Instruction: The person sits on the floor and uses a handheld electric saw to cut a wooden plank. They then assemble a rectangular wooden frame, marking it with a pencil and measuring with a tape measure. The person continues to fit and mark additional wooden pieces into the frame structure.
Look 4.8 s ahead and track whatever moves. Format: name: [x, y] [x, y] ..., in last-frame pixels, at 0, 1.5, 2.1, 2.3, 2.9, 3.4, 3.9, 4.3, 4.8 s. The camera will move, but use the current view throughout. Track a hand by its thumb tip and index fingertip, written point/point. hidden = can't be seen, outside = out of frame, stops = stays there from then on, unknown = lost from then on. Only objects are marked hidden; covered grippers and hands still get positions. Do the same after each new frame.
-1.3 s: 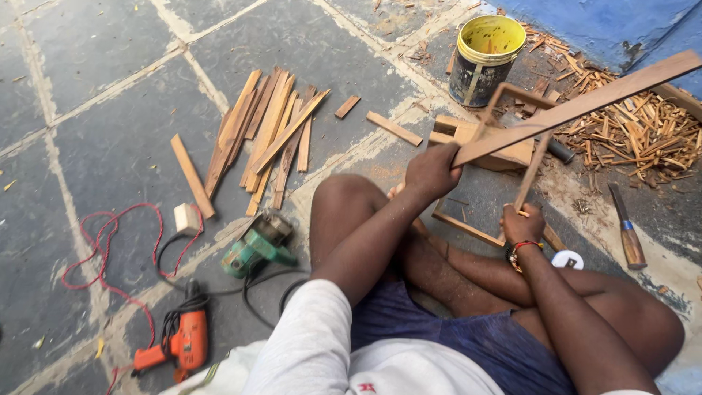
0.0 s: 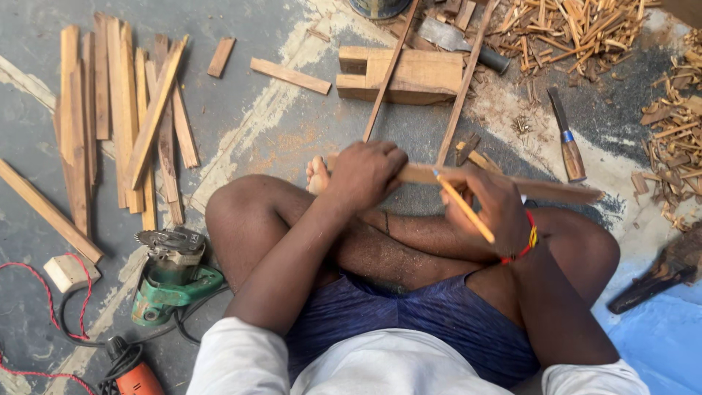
long brown wooden plank: [466, 179] [451, 226] stops
yellow pencil: [465, 207] [437, 244] [438, 244] [437, 242] [436, 241] [437, 238] stops
left hand: [401, 177]/[398, 163] [395, 217]/[400, 201] [392, 217]/[398, 201] [391, 218]/[397, 203] [391, 215]/[399, 202] [388, 218]/[399, 201] [389, 216]/[399, 199] [390, 214]/[399, 199] [391, 210]/[399, 198]
right hand: [446, 194]/[443, 175] [419, 232]/[420, 224] [421, 233]/[420, 226] [421, 232]/[420, 225] [421, 229]/[420, 223] [423, 226]/[422, 220] stops

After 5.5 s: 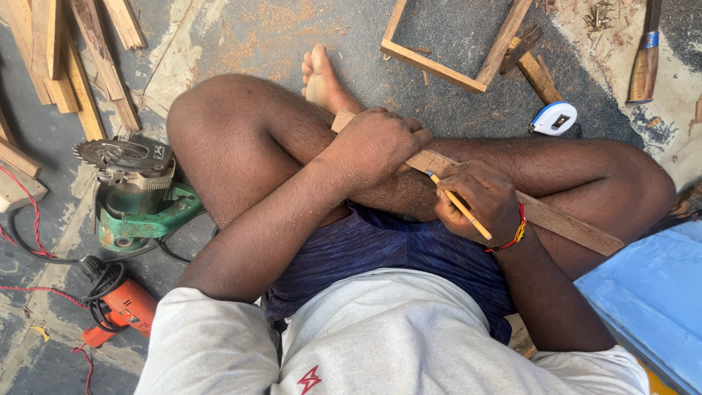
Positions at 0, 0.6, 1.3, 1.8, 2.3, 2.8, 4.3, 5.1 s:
long brown wooden plank: [477, 183] [479, 182] [505, 197] [587, 98] outside [545, 36] outside outside
yellow pencil: [461, 206] [464, 202] [480, 190] [552, 175] [543, 36] [561, 24] [556, 95] [556, 95]
green handheld electric circular saw: [138, 194] [138, 194] [138, 194] [138, 194] [138, 194] [138, 194] [177, 147] [452, 116]
left hand: [409, 158]/[419, 139] [407, 159]/[419, 138] [412, 154]/[417, 141] [433, 122]/[422, 91] [430, 101]/[406, 46] [428, 141]/[392, 66] [111, 207]/[105, 217] [388, 274]/[355, 245]
right hand: [439, 189]/[443, 185] [444, 183]/[446, 180] [462, 178]/[470, 169] [540, 160]/[553, 158] [544, 58]/[548, 32] [550, 25]/[570, 3] [201, 145]/[200, 147] [458, 92]/[401, 112]

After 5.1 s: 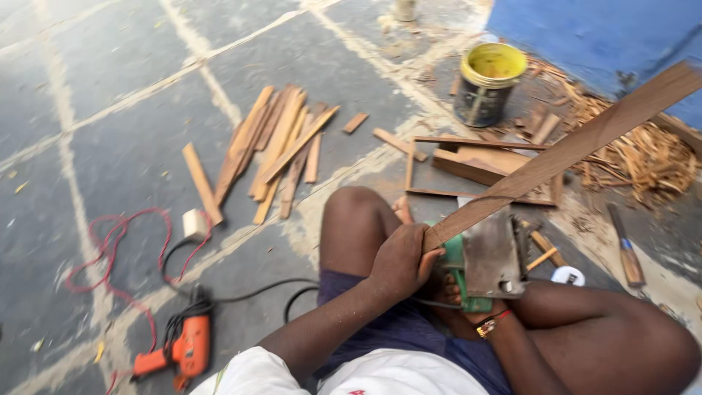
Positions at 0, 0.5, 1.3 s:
long brown wooden plank: [559, 156] [565, 214] [589, 210]
green handheld electric circular saw: [480, 255] [486, 267] [481, 259]
left hand: [443, 251]/[430, 230] [478, 231]/[480, 212] [497, 212]/[500, 197]
right hand: [485, 253]/[450, 261] [486, 279]/[455, 277] [482, 266]/[466, 257]

